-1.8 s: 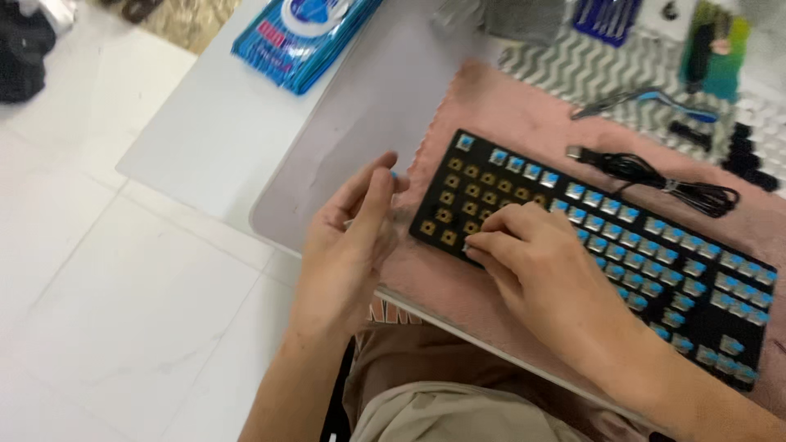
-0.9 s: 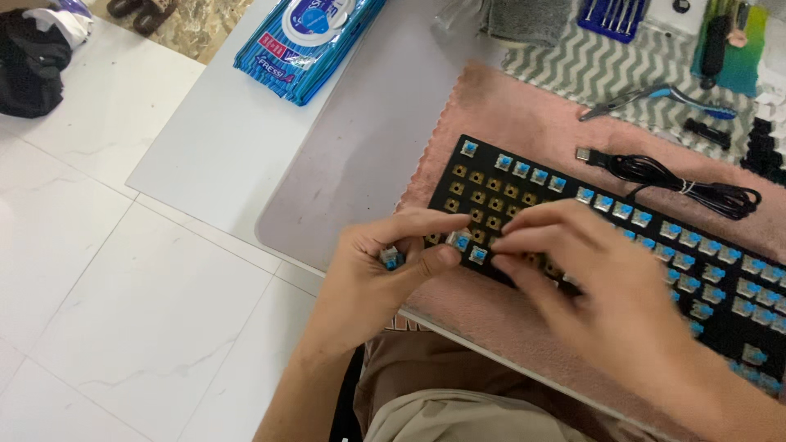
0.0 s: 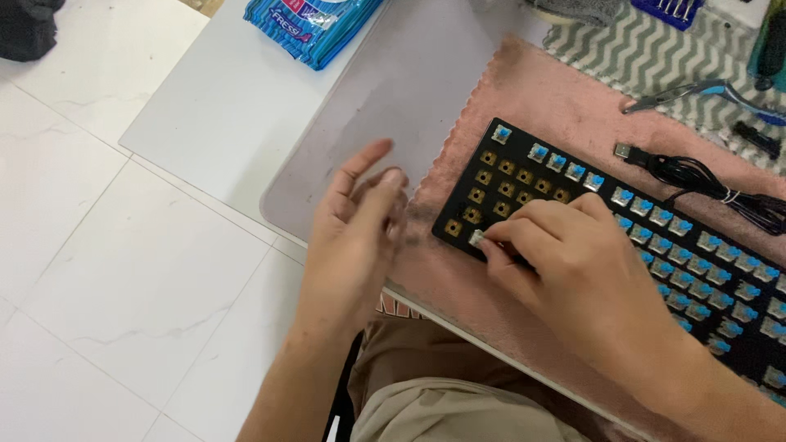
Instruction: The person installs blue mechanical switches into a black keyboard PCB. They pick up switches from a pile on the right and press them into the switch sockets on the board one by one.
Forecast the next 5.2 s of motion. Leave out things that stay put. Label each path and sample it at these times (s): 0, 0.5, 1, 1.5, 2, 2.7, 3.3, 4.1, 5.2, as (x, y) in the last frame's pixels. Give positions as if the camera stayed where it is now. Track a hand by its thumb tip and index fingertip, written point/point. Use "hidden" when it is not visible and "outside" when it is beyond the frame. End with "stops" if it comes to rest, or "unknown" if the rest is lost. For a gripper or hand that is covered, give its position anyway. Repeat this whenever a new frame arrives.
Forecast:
blue mechanical switch: hidden (392, 202) (408, 189) (417, 188) (470, 218) (459, 221) (454, 224) (466, 219) (462, 219)
blue mechanical switch: hidden hidden hidden (399, 218) (413, 231) hidden hidden hidden hidden
left hand: (395, 177)/(390, 145) (384, 180)/(388, 147) (401, 175)/(425, 153) (402, 172)/(444, 159) (469, 219)/(484, 208) (445, 224)/(453, 203) (443, 230)/(451, 212) (461, 227)/(466, 208) (451, 225)/(458, 214)
right hand: (484, 242)/(496, 243) (476, 239)/(491, 248) (518, 225)/(514, 213) (514, 257)/(487, 256) (500, 236)/(505, 228) (511, 201)/(470, 200) (492, 202)/(462, 215) (516, 210)/(452, 211) (514, 221)/(456, 222)

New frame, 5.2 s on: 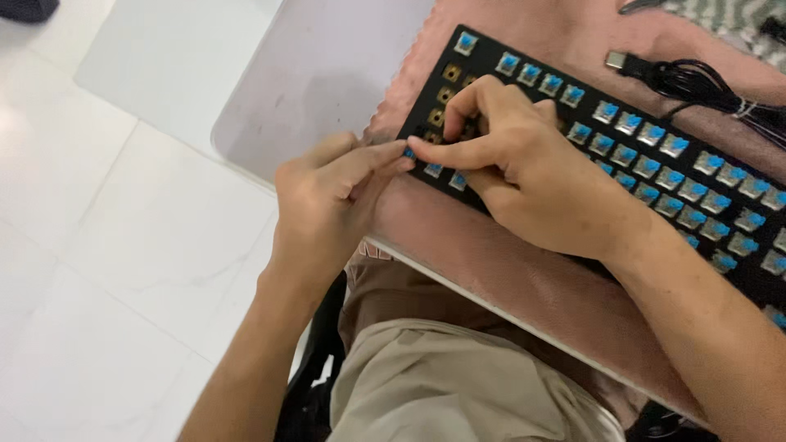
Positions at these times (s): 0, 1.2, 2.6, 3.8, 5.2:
blue mechanical switch: hidden hidden (447, 194) (518, 198) (551, 201)
left hand: (402, 161)/(407, 147) (409, 157)/(407, 182) (403, 126)/(482, 117) (508, 215)/(522, 145) (534, 254)/(554, 200)
right hand: (471, 154)/(408, 157) (545, 96)/(500, 59) (443, 234)/(401, 173) (546, 220)/(526, 193) (602, 223)/(592, 185)

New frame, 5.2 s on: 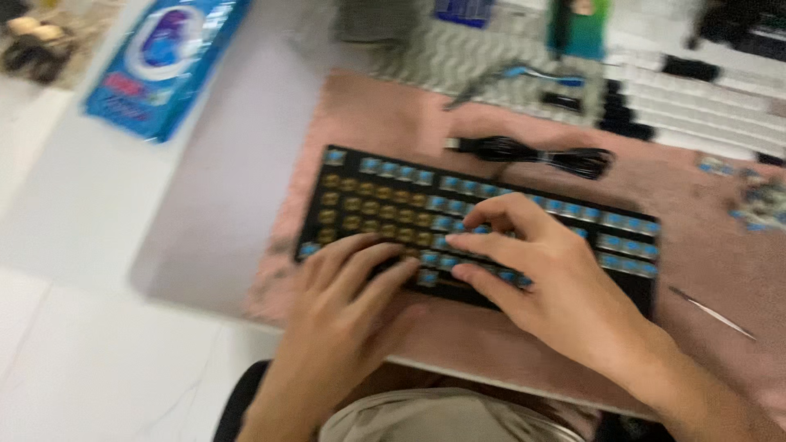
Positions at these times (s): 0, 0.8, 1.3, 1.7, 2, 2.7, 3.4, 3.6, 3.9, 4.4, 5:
handful of blue switches: hidden (760, 220) outside outside (721, 200) (417, 289) (338, 300) (335, 297) (317, 287) (289, 271) (300, 270)
blue mechanical switch: hidden hidden hidden hidden hidden (478, 258) (417, 258) (405, 252) (399, 246) (396, 257) (394, 250)
left hand: (419, 309)/(419, 263) (439, 317)/(439, 260) (443, 314)/(446, 257) (394, 301)/(397, 263) (503, 239)/(557, 244) (473, 259)/(487, 261) (387, 270)/(404, 279) (385, 268)/(398, 276) (318, 242)/(359, 234) (273, 252)/(306, 215) (283, 261)/(323, 211)
right hand: (461, 271)/(445, 244) (733, 238)/(754, 193) (783, 233)/outside outside (694, 213)/(679, 199) (468, 276)/(445, 234) (434, 269)/(416, 231) (419, 263)/(402, 242) (411, 252)/(402, 246) (400, 263)/(400, 259) (395, 257)/(397, 255)

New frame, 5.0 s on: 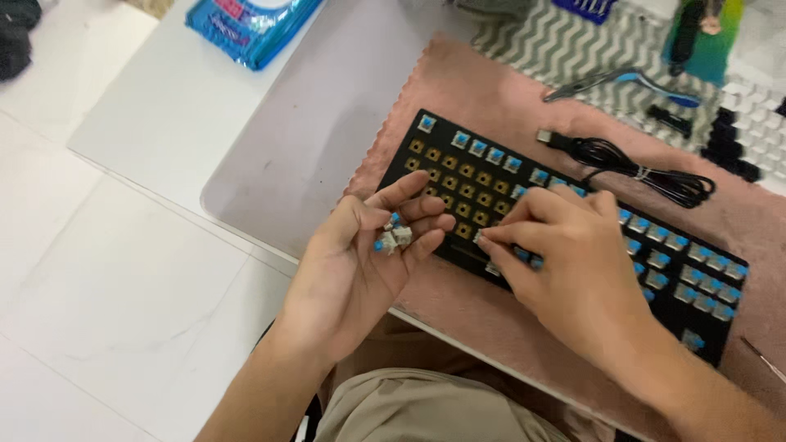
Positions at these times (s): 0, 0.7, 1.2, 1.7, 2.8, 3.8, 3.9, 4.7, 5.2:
handful of blue switches: (393, 235) (381, 240) (413, 271) hidden (377, 233) hidden hidden hidden hidden
blue mechanical switch: hidden (390, 215) (423, 234) (450, 248) (468, 236) stops
blue mechanical switch: hidden hidden hidden hidden (369, 209) (332, 193) (356, 181) (443, 222) (477, 227)
left hand: (385, 222)/(424, 181) (376, 179)/(435, 190) (418, 207)/(435, 259) (438, 206)/(479, 283) (354, 189)/(391, 178) (309, 165)/(352, 222) (334, 160)/(384, 194) (428, 206)/(489, 221) (427, 220)/(481, 227)
right hand: (482, 244)/(482, 243) (520, 275)/(488, 246) (509, 278)/(488, 243) (493, 282)/(491, 262) (473, 244)/(469, 235) (491, 254)/(471, 214) (475, 265)/(460, 238) (502, 253)/(496, 228) (491, 232)/(495, 228)

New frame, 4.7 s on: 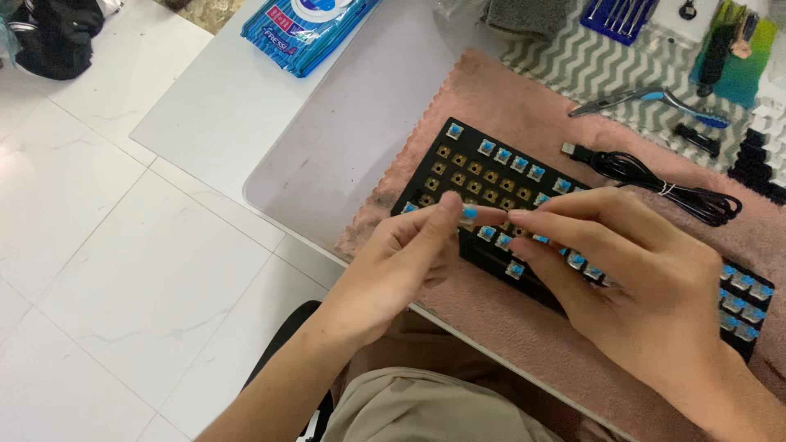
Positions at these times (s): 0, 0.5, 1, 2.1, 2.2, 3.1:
blue mechanical switch: (468, 214) (500, 221) (469, 222) (467, 225) (466, 225) (472, 222)
blue mechanical switch: hidden hidden (400, 205) (420, 194) (427, 199) (453, 219)
left hand: (455, 195)/(511, 217) (454, 207)/(503, 224) (391, 204)/(423, 162) (419, 208)/(426, 187) (424, 212)/(433, 189) (445, 223)/(453, 189)
right hand: (523, 245)/(518, 220) (513, 226)/(517, 222) (482, 226)/(486, 217) (486, 251)/(476, 212) (476, 264)/(467, 224) (486, 255)/(485, 225)

